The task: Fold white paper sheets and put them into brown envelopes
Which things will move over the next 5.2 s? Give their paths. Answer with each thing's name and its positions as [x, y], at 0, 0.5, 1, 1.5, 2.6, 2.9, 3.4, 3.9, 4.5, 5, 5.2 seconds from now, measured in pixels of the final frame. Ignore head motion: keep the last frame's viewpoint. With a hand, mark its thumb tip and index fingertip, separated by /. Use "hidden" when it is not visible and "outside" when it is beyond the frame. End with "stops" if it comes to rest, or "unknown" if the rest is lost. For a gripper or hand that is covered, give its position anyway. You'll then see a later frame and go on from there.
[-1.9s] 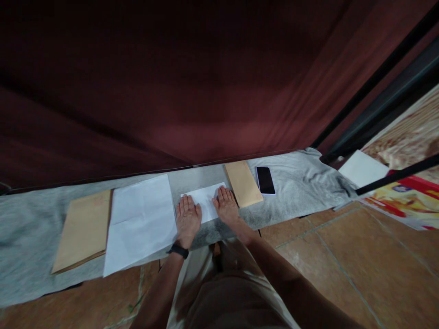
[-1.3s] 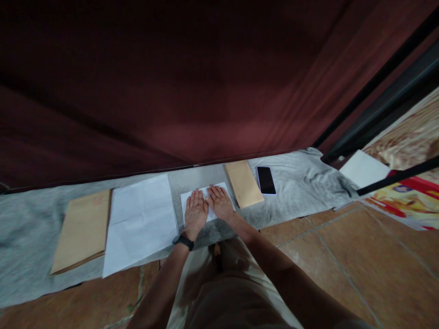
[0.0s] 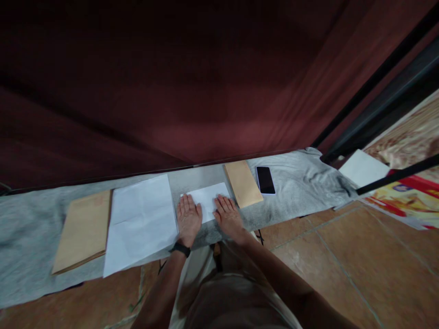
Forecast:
left hand: [198, 206]/[189, 196] [196, 207]/[187, 197] [195, 207]/[188, 197] [200, 196]/[199, 189] [184, 204]/[182, 205] [188, 213]/[185, 212] [189, 220]/[187, 216] [212, 219]/[210, 207] [210, 210]/[204, 198] [200, 215]/[194, 204] [201, 229]/[201, 215]
right hand: [215, 212]/[216, 199] [221, 217]/[224, 203] [224, 226]/[225, 211] [224, 226]/[225, 211] [226, 223]/[221, 209] [225, 224]/[217, 211] [224, 224]/[214, 220] [223, 229]/[214, 219] stops

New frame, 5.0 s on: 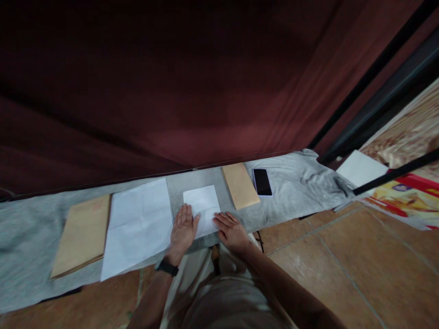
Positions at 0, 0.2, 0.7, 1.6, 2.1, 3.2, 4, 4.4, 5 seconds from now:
left hand: [197, 218]/[192, 207] [199, 232]/[199, 218] [189, 236]/[194, 231] [188, 214]/[187, 219] [187, 207]/[187, 210] [188, 206]/[187, 208] [209, 221]/[202, 207] [209, 226]/[197, 212] [205, 227]/[193, 215]
right hand: [218, 232]/[211, 222] [219, 230]/[212, 223] [221, 231]/[214, 224] [216, 206]/[218, 207] [215, 202]/[219, 200] [200, 221]/[198, 210] [205, 224]/[198, 212] [211, 225]/[210, 210] [214, 223]/[215, 208]

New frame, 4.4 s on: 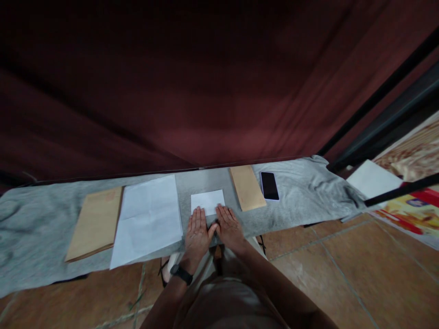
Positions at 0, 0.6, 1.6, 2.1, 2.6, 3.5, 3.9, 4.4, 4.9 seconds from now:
left hand: [214, 225]/[203, 210] [211, 226]/[200, 212] [212, 212]/[206, 202] [205, 215]/[198, 202] [204, 215]/[198, 203] [203, 206]/[197, 196] [208, 213]/[205, 200] [207, 223]/[201, 210] [211, 228]/[211, 214]
right hand: [216, 224]/[216, 209] [220, 222]/[221, 208] [216, 214]/[216, 202] [219, 210]/[221, 198] [210, 207]/[211, 196] [218, 203]/[220, 193] [216, 207]/[216, 196] [221, 216]/[222, 204] [217, 225]/[214, 213]

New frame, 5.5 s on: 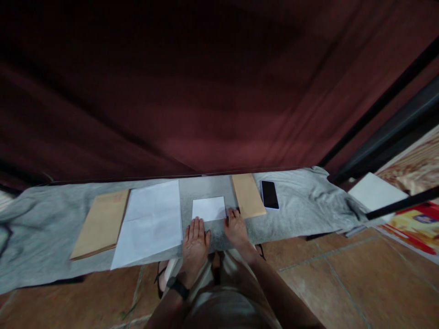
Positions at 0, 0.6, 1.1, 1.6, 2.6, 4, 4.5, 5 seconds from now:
left hand: [207, 233]/[202, 220] [209, 226]/[208, 213] [199, 217]/[200, 216] [199, 221]/[194, 216] [213, 231]/[212, 219] [217, 224]/[214, 212] [212, 222]/[204, 209] [208, 221]/[203, 210]
right hand: [227, 220]/[227, 211] [220, 215]/[218, 216] [220, 216]/[221, 211] unknown

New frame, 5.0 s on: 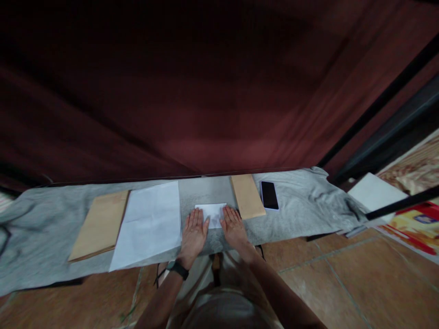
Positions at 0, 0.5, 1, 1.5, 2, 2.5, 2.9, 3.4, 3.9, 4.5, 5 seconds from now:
left hand: [208, 222]/[202, 211] [216, 218]/[212, 208] [211, 219]/[203, 207] [206, 219]/[202, 208] [203, 220]/[198, 209] [219, 241]/[215, 224] [209, 243]/[200, 225] [215, 246]/[212, 228] [216, 247]/[212, 233] [217, 246]/[211, 228] [220, 227]/[214, 213]
right hand: [222, 221]/[223, 209] [216, 218]/[213, 208] [219, 218]/[221, 206] [217, 225]/[217, 211] [221, 232]/[223, 217] [222, 233]/[224, 217] [222, 233]/[224, 218] [219, 235]/[217, 222] [202, 229]/[198, 222] [217, 220]/[218, 208] [223, 223]/[223, 210]

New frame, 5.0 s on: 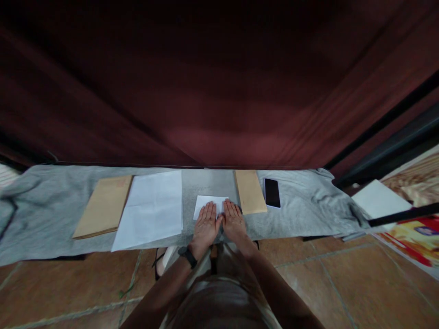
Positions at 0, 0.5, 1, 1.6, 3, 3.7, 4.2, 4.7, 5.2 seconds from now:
folded white paper sheet: [213, 207] [213, 208] [213, 207] [212, 207] [212, 207] [212, 208] [212, 210] [215, 205] [212, 216]
left hand: [220, 219]/[215, 206] [210, 213]/[204, 200] [208, 214]/[206, 201] [203, 221]/[198, 208] [199, 218]/[198, 209] [202, 212]/[200, 213] [202, 213]/[200, 212] [201, 206]/[199, 206] [195, 230]/[205, 225]
right hand: [223, 216]/[224, 203] [223, 215]/[226, 203] [215, 222]/[217, 208] [223, 223]/[227, 210] [227, 229]/[227, 215] [229, 226]/[229, 213] [227, 214]/[225, 216] [229, 209]/[227, 207] [228, 228]/[219, 221]

